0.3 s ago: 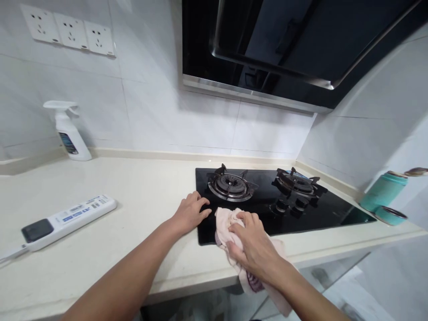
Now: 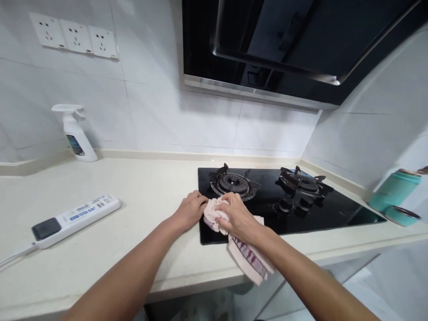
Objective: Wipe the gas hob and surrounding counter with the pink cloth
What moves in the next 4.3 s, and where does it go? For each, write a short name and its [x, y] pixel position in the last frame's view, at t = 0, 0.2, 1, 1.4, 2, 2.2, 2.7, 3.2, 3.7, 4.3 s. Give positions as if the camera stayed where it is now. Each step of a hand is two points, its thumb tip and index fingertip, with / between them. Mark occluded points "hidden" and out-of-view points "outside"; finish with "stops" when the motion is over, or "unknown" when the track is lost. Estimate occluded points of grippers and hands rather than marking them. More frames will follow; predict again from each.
pink cloth: [234, 234] [234, 223] [242, 225] [238, 216] [240, 217] [237, 227] [238, 214] [233, 237] [226, 237] [211, 216]
left hand: [206, 203]/[210, 204] [203, 204]/[210, 199] [215, 218]/[214, 219] [219, 218]/[214, 219] [223, 217]/[220, 219] [224, 216]/[215, 222] [222, 213]/[218, 219] [223, 211]/[218, 218] [216, 200]/[213, 208] [206, 191]/[206, 190]
right hand: [220, 218]/[216, 212] [219, 206]/[216, 200] [263, 232]/[260, 221] [251, 206]/[244, 203] [257, 210]/[248, 210] [247, 219]/[243, 218] [243, 204]/[240, 191] [241, 239]/[236, 214] [215, 237]/[216, 216] [198, 210]/[197, 196]

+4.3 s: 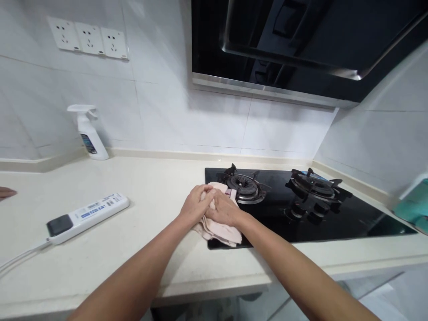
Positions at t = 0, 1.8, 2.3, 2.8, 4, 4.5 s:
pink cloth: [218, 218] [218, 241] [209, 233] [200, 225] [223, 239] [310, 255]
left hand: [213, 192]/[214, 190] [220, 190]/[226, 194] unknown
right hand: [205, 211]/[204, 196] [215, 229]/[208, 208] unknown

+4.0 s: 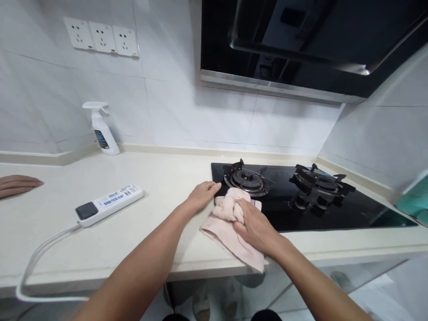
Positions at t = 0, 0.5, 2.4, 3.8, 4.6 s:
pink cloth: [231, 226] [312, 242] [254, 252] hidden [279, 227]
left hand: [221, 184]/[219, 193] [229, 190]/[221, 202] [231, 197]/[229, 200] [233, 199]/[229, 201] [229, 203]/[228, 198]
right hand: [239, 222]/[234, 209] [320, 242]/[317, 230] [247, 273]/[255, 241] unknown

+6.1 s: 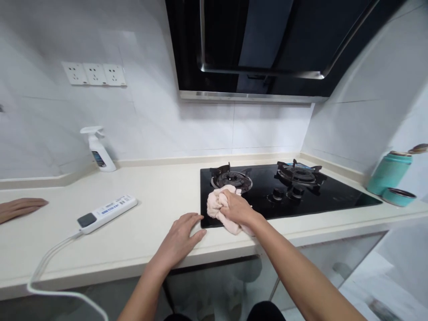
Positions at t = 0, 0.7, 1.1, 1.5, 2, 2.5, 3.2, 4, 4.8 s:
pink cloth: [223, 207] [271, 211] [235, 221] [234, 212] [231, 210] [220, 217] [218, 227] [228, 226] [213, 199]
left hand: [203, 229]/[204, 218] [204, 228]/[203, 217] [204, 227]/[203, 217] [203, 228]/[203, 218] [204, 229]/[204, 218] [204, 229]/[204, 217] [205, 227]/[194, 204] [233, 226]/[226, 218] [220, 194]/[213, 190]
right hand: [223, 208]/[220, 195] [271, 211]/[268, 202] [237, 223]/[232, 209] [235, 212]/[232, 200] [231, 213]/[228, 200] [220, 217]/[216, 204] [220, 224]/[214, 208] [251, 217]/[249, 210] [252, 219]/[250, 210]

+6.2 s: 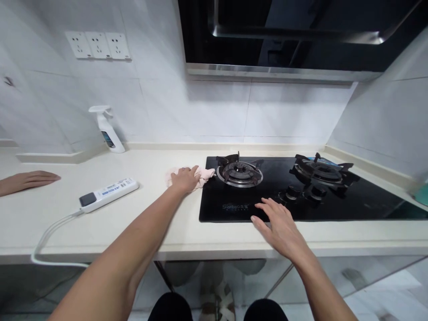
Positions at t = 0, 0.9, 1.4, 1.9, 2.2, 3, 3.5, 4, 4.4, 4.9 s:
pink cloth: [191, 177] [163, 214] [165, 186] [174, 193] [172, 212] [133, 220] [177, 228] [218, 233] [211, 237] [122, 230]
left hand: [198, 175]/[197, 168] [167, 216]/[167, 210] [178, 182]/[172, 180] [188, 194]/[182, 189] [189, 217]/[184, 212] [150, 217]/[144, 210] [199, 229]/[193, 223] [248, 244]/[241, 236] [230, 245]/[226, 233] [138, 221]/[132, 214]

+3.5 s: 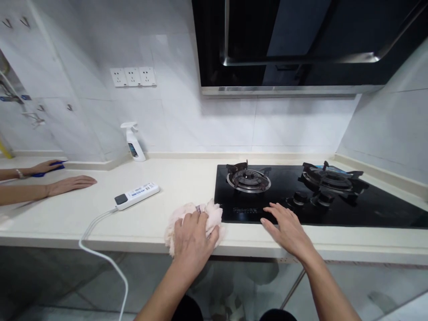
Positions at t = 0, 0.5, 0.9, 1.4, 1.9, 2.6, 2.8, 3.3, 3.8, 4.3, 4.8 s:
pink cloth: [195, 225] [230, 230] [224, 233] [150, 224] [201, 241] [196, 223] [187, 205] [207, 189] [226, 199] [229, 221] [228, 223]
left hand: [214, 226]/[209, 221] [258, 241]/[251, 234] [242, 241]/[238, 230] [162, 217]/[157, 211] [219, 246]/[215, 235] [200, 216]/[196, 209] [193, 199]/[187, 197] [219, 184]/[216, 186] [237, 204]/[237, 201] [236, 231]/[238, 222] [227, 200]/[226, 195]
right hand: [264, 220]/[264, 211] [268, 220]/[265, 212] [270, 216]/[264, 213] [267, 218]/[264, 213] [267, 217]/[263, 212] [266, 218]/[263, 212] [265, 218]/[263, 212] [265, 216]/[263, 211] [271, 212]/[263, 210] stops

